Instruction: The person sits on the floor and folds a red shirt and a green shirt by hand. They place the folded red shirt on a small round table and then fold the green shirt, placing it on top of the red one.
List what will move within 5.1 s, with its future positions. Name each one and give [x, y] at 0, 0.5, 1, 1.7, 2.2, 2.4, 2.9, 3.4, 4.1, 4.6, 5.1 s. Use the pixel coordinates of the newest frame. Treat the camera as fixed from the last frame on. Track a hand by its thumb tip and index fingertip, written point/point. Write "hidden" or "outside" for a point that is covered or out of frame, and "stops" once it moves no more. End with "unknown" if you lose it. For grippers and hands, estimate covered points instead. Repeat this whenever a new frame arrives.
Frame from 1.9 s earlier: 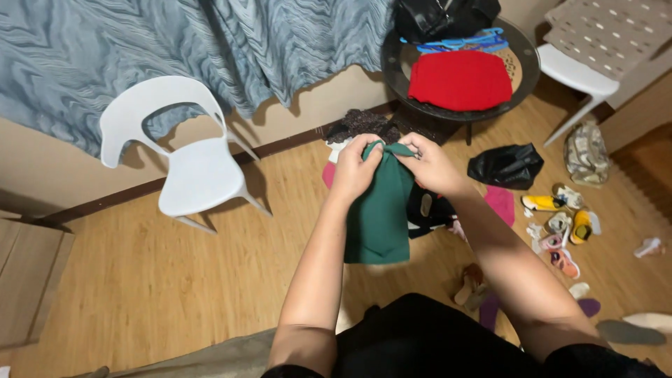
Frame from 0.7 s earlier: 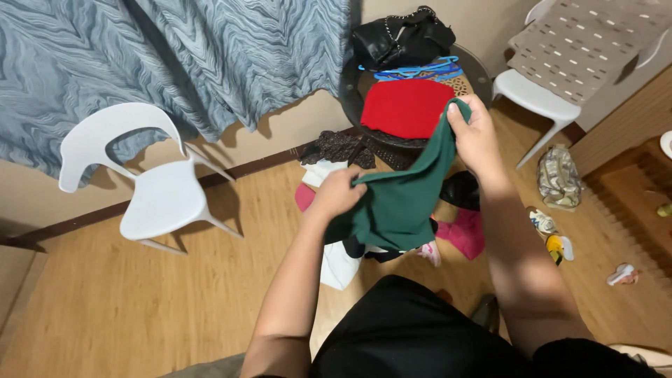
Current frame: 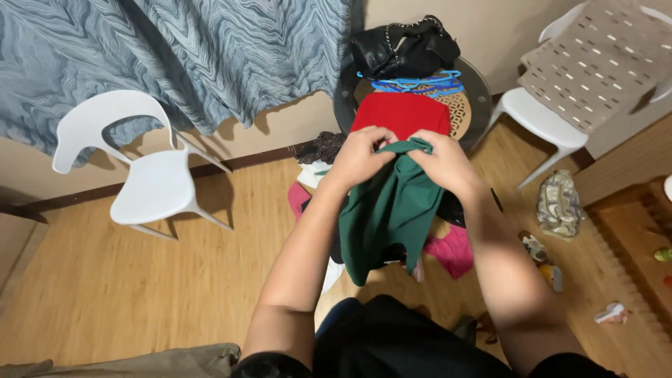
green shirt: [391, 205] [406, 148] [399, 110] [398, 106] [414, 105] [428, 107] [448, 93] [434, 73] [458, 62] [458, 71] [448, 82]
left hand: [391, 158]/[394, 144] [352, 122]/[357, 110] [367, 66]/[375, 61] [398, 52]/[399, 48] [405, 44]/[405, 40] [411, 40]/[410, 39] [402, 55]/[400, 49] [392, 70]/[384, 68] [415, 55]/[406, 34] [425, 31]/[419, 31] [423, 40]/[421, 42]
right hand: [411, 156]/[408, 145] [454, 84]/[454, 79] [432, 47]/[437, 54] [400, 55]/[404, 59] [410, 52]/[412, 50] [413, 50]/[418, 53] [440, 10]/[440, 13] outside outside outside outside

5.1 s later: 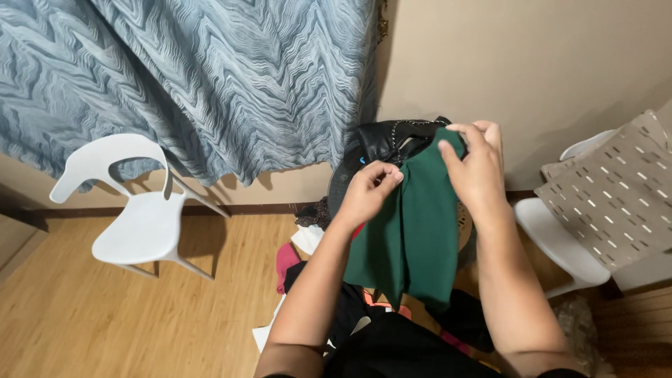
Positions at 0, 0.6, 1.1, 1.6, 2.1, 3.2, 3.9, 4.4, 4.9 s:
green shirt: [418, 226] [383, 246] [396, 239] [400, 224] [393, 216] [381, 238] [394, 238] [403, 222] [388, 238]
left hand: [401, 178]/[400, 178] [386, 181]/[385, 184] [401, 197]/[387, 194] [375, 199]/[365, 184] [337, 180]/[340, 175] [356, 176]/[362, 170] [383, 181]/[382, 175] [366, 179]/[370, 178] [355, 146]/[352, 163]
right hand: [443, 146]/[451, 132] [393, 187]/[395, 175] [405, 155]/[416, 171] [430, 153]/[440, 169] [449, 145]/[459, 149] [393, 175]/[388, 171] [406, 174]/[397, 175] [467, 160]/[461, 157] [420, 225]/[414, 233]

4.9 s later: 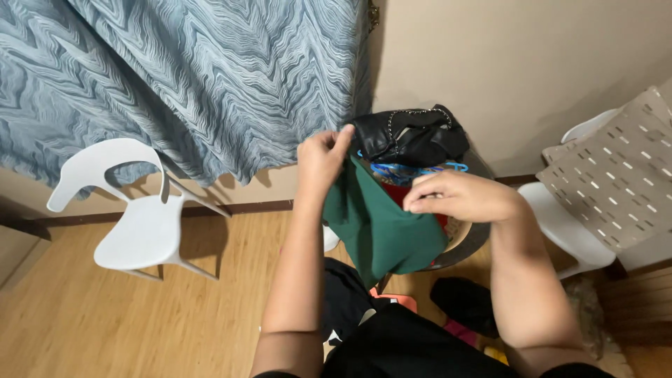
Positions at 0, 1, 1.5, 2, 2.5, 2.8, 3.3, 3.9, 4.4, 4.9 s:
green shirt: [383, 223] [394, 218] [398, 210] [406, 211] [407, 223] [407, 222] [390, 209] [391, 222] [383, 224] [358, 207]
left hand: [347, 132]/[345, 149] [389, 148]/[405, 133] [380, 154]/[388, 157] [388, 171]/[381, 169] [408, 176]/[406, 161] [412, 174]/[404, 170] [380, 152]/[374, 150] [379, 165]/[380, 164] [363, 161]/[367, 161] [351, 154]/[359, 152]
right hand: [415, 208]/[409, 217] [405, 162]/[400, 153] [420, 158]/[416, 158] [436, 149]/[431, 150] [415, 163]/[410, 165] [416, 166]/[413, 166] [426, 157]/[421, 139] [398, 179]/[388, 162] [418, 207]/[418, 205] [410, 197]/[408, 191]

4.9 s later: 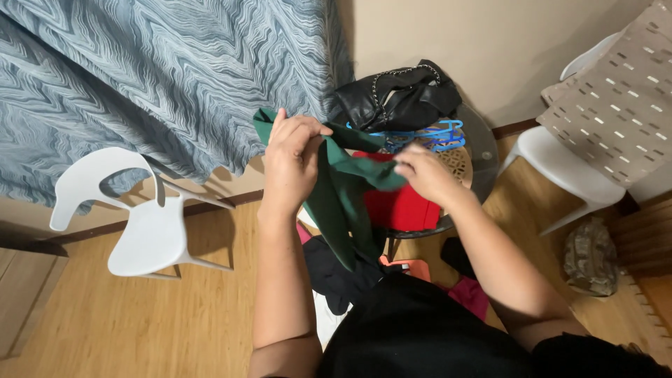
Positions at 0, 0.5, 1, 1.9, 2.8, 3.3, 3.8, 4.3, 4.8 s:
green shirt: [342, 189] [360, 190] [368, 203] [376, 217] [359, 201] [330, 198] [354, 175] [358, 164] [357, 186]
left hand: [323, 135]/[331, 132] [313, 140]/[318, 138] [371, 162]/[355, 146] [368, 166]/[363, 159] [353, 143]/[331, 141] [316, 131]/[308, 128] [306, 137]/[301, 137] [304, 128]/[303, 122] [326, 138]/[328, 134]
right hand: [396, 170]/[394, 164] [388, 148]/[382, 145] [369, 154]/[373, 146] [391, 149]/[384, 146] [332, 116]/[327, 102] [323, 95]/[328, 86] [379, 66]/[386, 59] [413, 75]/[410, 62] [341, 134]/[337, 126]

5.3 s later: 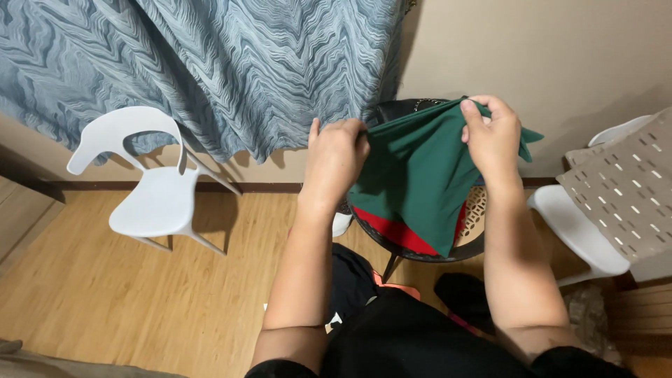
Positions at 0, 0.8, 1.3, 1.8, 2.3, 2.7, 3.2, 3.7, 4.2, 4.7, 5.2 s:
green shirt: [418, 173] [381, 219] [392, 198] [431, 192] [449, 184] [431, 183] [393, 207] [423, 193] [425, 199] [418, 221] [423, 226]
left hand: [363, 143]/[365, 134] [391, 142]/[390, 140] [390, 156]/[388, 150] [392, 179]/[389, 179] [388, 159]/[390, 164] [397, 161]/[403, 159] [388, 167]/[390, 164] [372, 173]/[374, 167] [372, 145]/[379, 137] [396, 157]/[404, 152] [415, 174]/[425, 171]
right hand: [467, 105]/[466, 103] [405, 142]/[403, 140] [410, 123]/[408, 127] [505, 95]/[496, 94] [549, 105]/[536, 112] [448, 146]/[450, 119] [408, 166]/[407, 159] [441, 152]/[443, 145] [468, 174]/[465, 163] [464, 147]/[457, 144] [445, 145]/[437, 121]

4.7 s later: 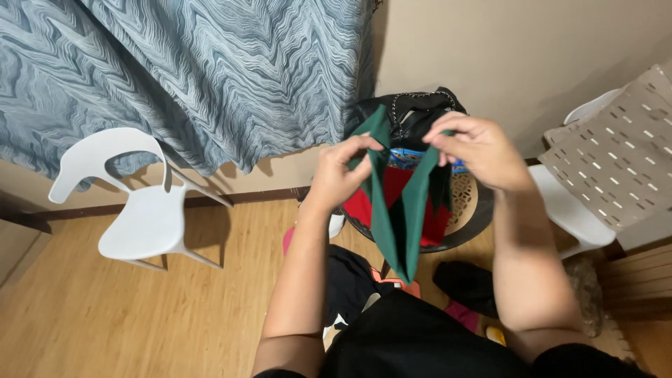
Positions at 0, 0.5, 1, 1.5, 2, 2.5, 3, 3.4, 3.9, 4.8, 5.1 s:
green shirt: [399, 215] [404, 219] [404, 180] [449, 149] [426, 165] [434, 169] [416, 185] [434, 181] [427, 179] [397, 183] [399, 174]
left hand: [372, 154]/[379, 148] [390, 169]/[399, 165] [378, 182]/[387, 177] [376, 192]/[369, 187] [363, 151]/[366, 149] [365, 159]/[365, 157] [353, 147]/[352, 143] [360, 146]/[336, 126] [361, 151]/[371, 155] [348, 156]/[348, 158] [346, 155]/[355, 158]
right hand: [436, 138]/[430, 136] [418, 139]/[408, 116] [434, 121]/[431, 116] [493, 89]/[490, 86] [516, 107]/[514, 104] [515, 117]/[506, 118] [498, 131]/[493, 128] [495, 127]/[497, 121] [507, 125]/[494, 119] [440, 175]/[446, 180] [438, 174]/[440, 183]

